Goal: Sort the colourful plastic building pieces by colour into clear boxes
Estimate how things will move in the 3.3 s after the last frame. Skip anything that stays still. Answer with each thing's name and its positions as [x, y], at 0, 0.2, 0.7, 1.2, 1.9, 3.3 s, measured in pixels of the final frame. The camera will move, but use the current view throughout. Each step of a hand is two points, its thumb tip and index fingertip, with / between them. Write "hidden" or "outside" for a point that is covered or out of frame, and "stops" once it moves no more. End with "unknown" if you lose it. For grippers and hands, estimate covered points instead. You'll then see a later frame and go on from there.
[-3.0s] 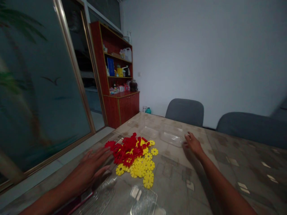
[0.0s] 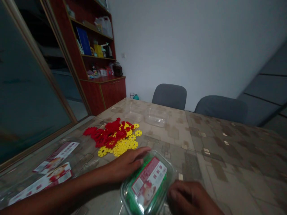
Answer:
clear plastic box for green discs: [148, 188] [155, 191] [157, 189] [164, 202] [164, 200] [152, 199]
clear lid with red and white label: [148, 181] [156, 184] [159, 184] [164, 198] [164, 196] [153, 195]
bunch of green flower-shaped discs: [147, 189] [155, 192] [156, 191] [159, 201] [161, 201] hidden
left hand: [147, 162]/[154, 153] [154, 168]/[161, 151] [151, 170]/[154, 158] unknown
right hand: [170, 181]/[170, 196] [172, 162]/[167, 162] [171, 155]/[167, 153] [157, 168]/[153, 174] [161, 170]/[157, 175] [153, 172]/[153, 174]

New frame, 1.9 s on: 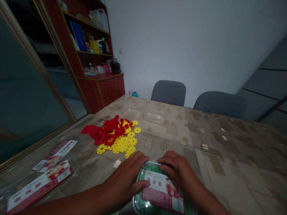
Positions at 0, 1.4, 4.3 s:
clear plastic box for green discs: [162, 194] [151, 193] hidden
clear lid with red and white label: [162, 190] [152, 191] hidden
left hand: [148, 182]/[152, 166] [149, 168]/[145, 168] unknown
right hand: [159, 166]/[156, 170] [151, 167]/[151, 170] unknown

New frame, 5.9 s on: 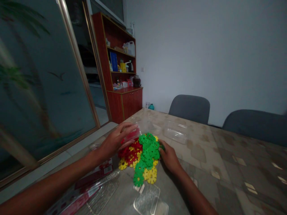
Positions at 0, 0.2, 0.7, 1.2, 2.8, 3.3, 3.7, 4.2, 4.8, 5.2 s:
clear plastic box for green discs: [144, 133] [144, 131] [159, 129] [176, 126] [176, 130] stops
left hand: [133, 139]/[138, 127] [132, 140]/[136, 129] [146, 125]/[144, 121] [169, 118]/[163, 112] unknown
right hand: [159, 149]/[155, 141] [162, 147]/[157, 140] [176, 143]/[176, 129] [190, 132]/[188, 131] unknown

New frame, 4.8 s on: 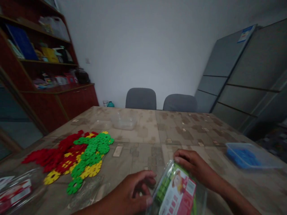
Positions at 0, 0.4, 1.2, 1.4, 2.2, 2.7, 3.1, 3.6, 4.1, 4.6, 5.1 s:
clear plastic box for olive lattice pieces: [177, 196] [132, 184] [129, 206] [129, 203] [124, 199] [123, 195] [122, 189] [125, 185] [129, 184] [130, 186] [128, 188]
clear lid with pink cartoon label: [179, 192] [131, 181] [128, 201] [128, 199] [125, 197] [123, 195] [122, 188] [126, 184] [130, 182] [132, 183] [129, 185]
bunch of olive green lattice pieces: [173, 196] [131, 187] [129, 211] [129, 208] [119, 202] [111, 202] [111, 196] [114, 191] [122, 187] [130, 191] [127, 194]
left hand: [154, 201]/[156, 179] [118, 203]/[123, 197] [118, 177]/[121, 181] [120, 174]/[120, 177] [111, 185]/[113, 178] [115, 185]/[111, 180] [117, 176]/[116, 173] [117, 168]/[117, 166] [120, 164]/[119, 163] [118, 168]/[121, 163] [122, 166]/[120, 163]
right hand: [174, 158]/[178, 167] [136, 144]/[135, 149] [135, 173]/[133, 177] [135, 170]/[134, 172] [132, 177]/[139, 177] [131, 176]/[140, 178] [132, 170]/[140, 173] [130, 166]/[141, 167] [132, 163]/[142, 165] [132, 162]/[133, 163] [123, 163]/[126, 166]

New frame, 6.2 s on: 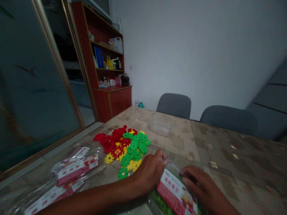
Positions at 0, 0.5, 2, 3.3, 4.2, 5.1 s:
clear plastic box for olive lattice pieces: [173, 196] [182, 194] [177, 189] [117, 118] [123, 116] [142, 118]
clear lid with pink cartoon label: [176, 191] [188, 184] [66, 176] [70, 174] stops
bunch of olive green lattice pieces: [168, 201] [178, 197] [177, 189] [119, 120] [122, 147] [122, 147]
left hand: [166, 162]/[167, 166] [183, 190]/[186, 172] [90, 144]/[93, 144] [114, 116]/[114, 107] [115, 120]/[118, 107] [140, 114]/[142, 109]
right hand: [182, 176]/[182, 182] [198, 171]/[196, 179] [187, 178]/[187, 189] [179, 166]/[175, 168] [145, 140]/[147, 134] unknown

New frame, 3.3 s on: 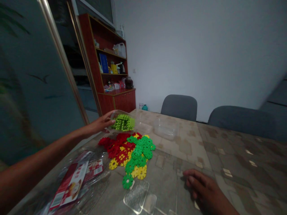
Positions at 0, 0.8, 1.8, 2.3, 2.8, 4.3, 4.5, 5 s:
clear plastic box for olive lattice pieces: [121, 122] [127, 120] [146, 121] [143, 120] stops
bunch of olive green lattice pieces: [123, 124] [126, 152] stops
lidded translucent box of blue pieces: hidden hidden hidden hidden [240, 201] [184, 194] stops
left hand: [118, 120]/[117, 111] [119, 124]/[122, 111] [143, 117]/[145, 112] [224, 213]/outside [202, 190]/[199, 172] [176, 178]/[181, 170] [176, 177]/[181, 172] [179, 175]/[183, 171]
right hand: [187, 174]/[182, 176] [149, 144]/[151, 138] unknown

